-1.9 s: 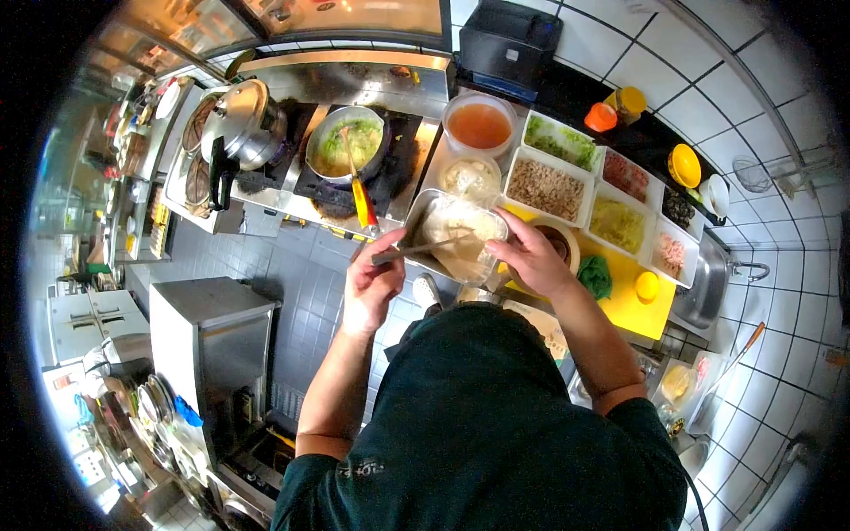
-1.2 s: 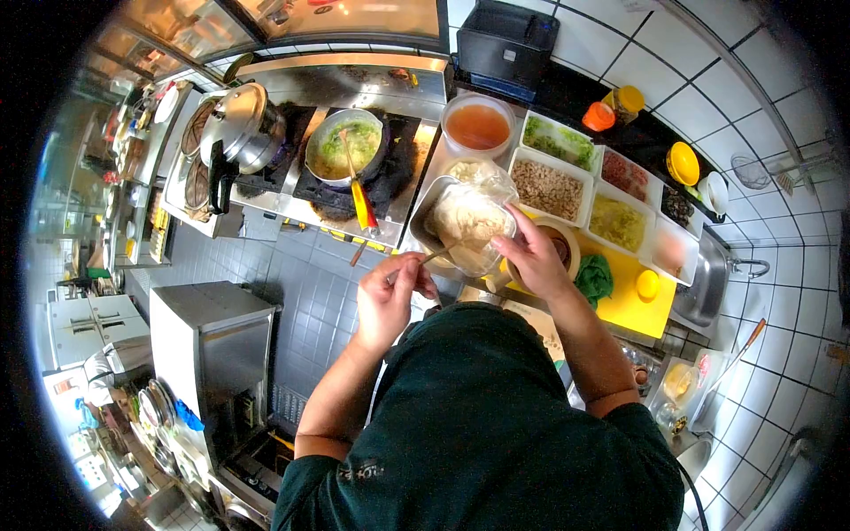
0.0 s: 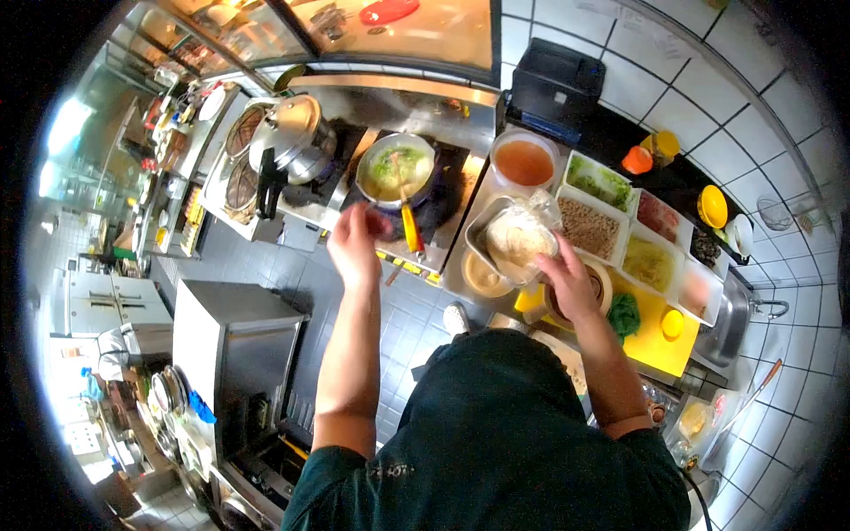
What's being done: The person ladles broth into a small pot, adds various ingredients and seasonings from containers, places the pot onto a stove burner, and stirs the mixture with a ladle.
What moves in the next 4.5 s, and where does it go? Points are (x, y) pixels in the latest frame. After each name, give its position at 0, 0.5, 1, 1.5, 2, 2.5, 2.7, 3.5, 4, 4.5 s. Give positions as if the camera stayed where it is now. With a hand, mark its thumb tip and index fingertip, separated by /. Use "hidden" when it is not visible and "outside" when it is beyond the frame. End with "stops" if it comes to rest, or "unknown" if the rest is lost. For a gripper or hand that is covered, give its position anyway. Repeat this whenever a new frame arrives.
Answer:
metal seasoning tin with plastic bag liner: (511, 240) (507, 236) (499, 244) (501, 244) (501, 239) (509, 235) (513, 235) (548, 257) (542, 263) (525, 255)
metal seasoning spoon: (379, 196) (462, 250) (477, 257) (478, 256) (465, 257) (451, 223) (379, 185) (502, 258) (504, 279) (497, 275)
left hand: (362, 207)/(371, 207) (428, 262)/(439, 257) (462, 256)/(470, 255) (455, 255)/(464, 255) (447, 255)/(456, 255) (391, 240)/(406, 238) (344, 197)/(354, 196) (482, 219)/(482, 208) (511, 255)/(513, 240) (499, 251)/(502, 235)
right hand: (541, 255)/(544, 232) (536, 255)/(543, 224) (529, 262)/(537, 230) (529, 262)/(537, 230) (528, 256)/(533, 227) (531, 251)/(538, 225) (539, 251)/(543, 225) (586, 263)/(578, 239) (588, 271)/(585, 242) (568, 269)/(565, 265)

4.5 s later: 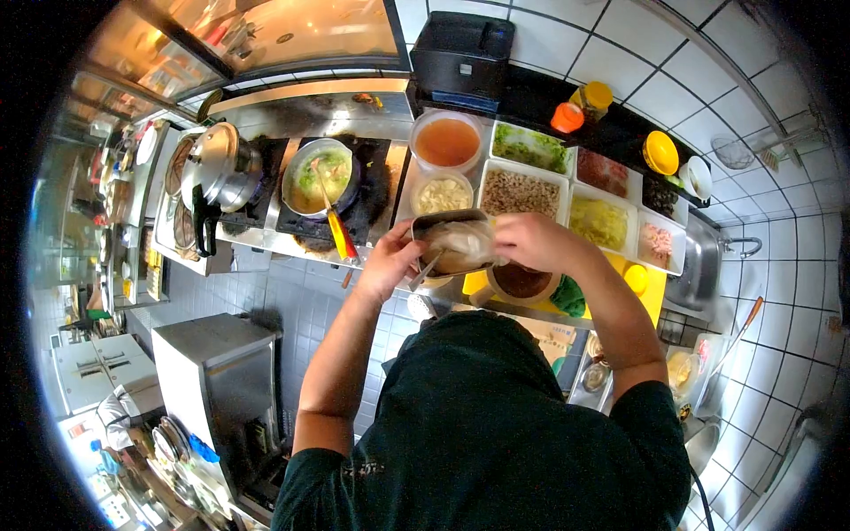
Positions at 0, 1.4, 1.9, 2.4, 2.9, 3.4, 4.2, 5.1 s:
metal seasoning tin with plastic bag liner: (453, 243) (531, 98) stops
metal seasoning spoon: (425, 271) (552, 111) stops
green cleaning cloth: (568, 296) (568, 296) (568, 296) (568, 296) (580, 294) (658, 306) stops
left hand: (422, 246)/(425, 227) (533, 106)/(516, 105) (430, 289)/(406, 263) (412, 290)/(403, 258) (344, 291)/(334, 261) (360, 292)/(354, 262) (330, 248)/(330, 241) (320, 248)/(325, 233)
right hand: (498, 252)/(494, 248) (630, 186)/(635, 167) (600, 126)/(602, 105) (603, 236)/(610, 212) (579, 305)/(591, 299) (658, 309)/(666, 304) (658, 258)/(671, 243) (618, 298)/(635, 290)

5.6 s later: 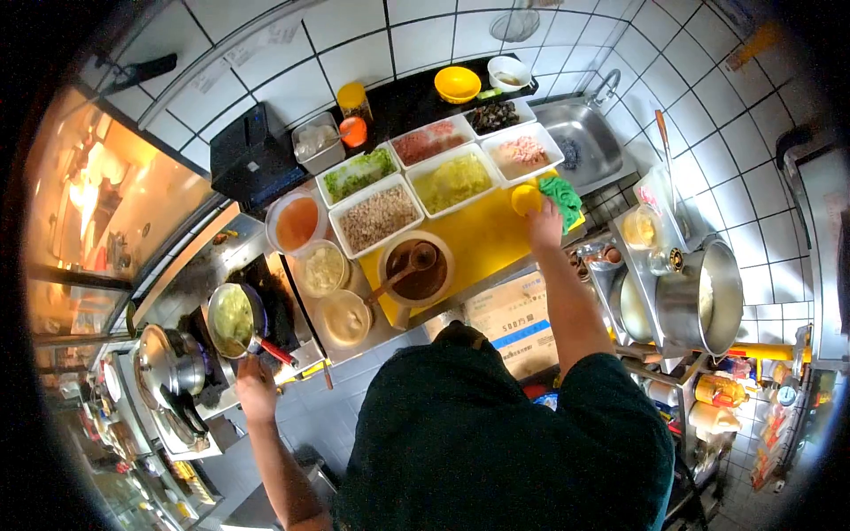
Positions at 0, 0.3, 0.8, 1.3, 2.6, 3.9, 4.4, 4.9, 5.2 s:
green cleaning cloth: (562, 199) (562, 199) (542, 195) (526, 215) stops
small yellow bowl: (527, 200) (497, 221) (485, 227) stops
left hand: (260, 363)/(258, 362) (261, 360)/(260, 357) (256, 353)/(254, 349) (258, 357)/(256, 357) (268, 368)/(260, 363) (201, 423)/(204, 425) (209, 432)/(209, 438) (405, 480)/(398, 473) (371, 488)/(363, 485)
right hand: (530, 218)/(531, 212) (501, 239)/(503, 233) (538, 212)/(543, 199) (532, 183)/(534, 174) (384, 225)/(384, 219) (401, 272)/(405, 263) (414, 297)/(419, 294) (443, 421)/(447, 409) (457, 437)/(464, 421)

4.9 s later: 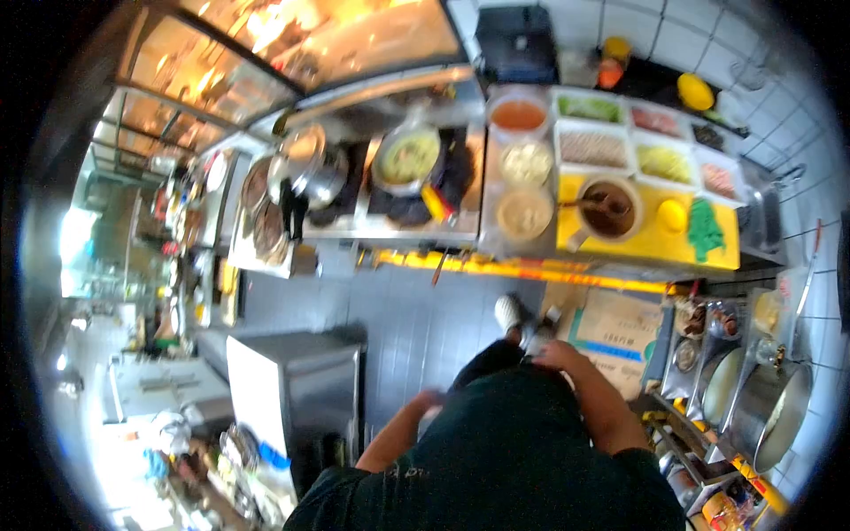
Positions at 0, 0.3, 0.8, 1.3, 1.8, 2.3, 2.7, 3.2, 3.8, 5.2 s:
ladle with yellow handle: (426, 191) (426, 191) (426, 191) (426, 191) (426, 191) (426, 191) (414, 181) (403, 178) (402, 181) (390, 188)
left hand: (446, 400)/(443, 391) (412, 386)/(406, 380) (418, 359)/(414, 349) (435, 312)/(432, 298) (434, 381)/(431, 379) (422, 299)/(414, 289) (420, 204)/(421, 194) (403, 194)/(403, 187) (408, 205)/(408, 195) (395, 203)/(389, 197)
right hand: (532, 364)/(540, 356) (528, 389)/(539, 381) (508, 394)/(529, 382) (517, 373)/(527, 374) (560, 373)/(563, 380) (560, 355)/(564, 361) (565, 328)/(570, 330) (588, 328)/(592, 328) (572, 295)/(575, 296) (581, 332)/(584, 335)

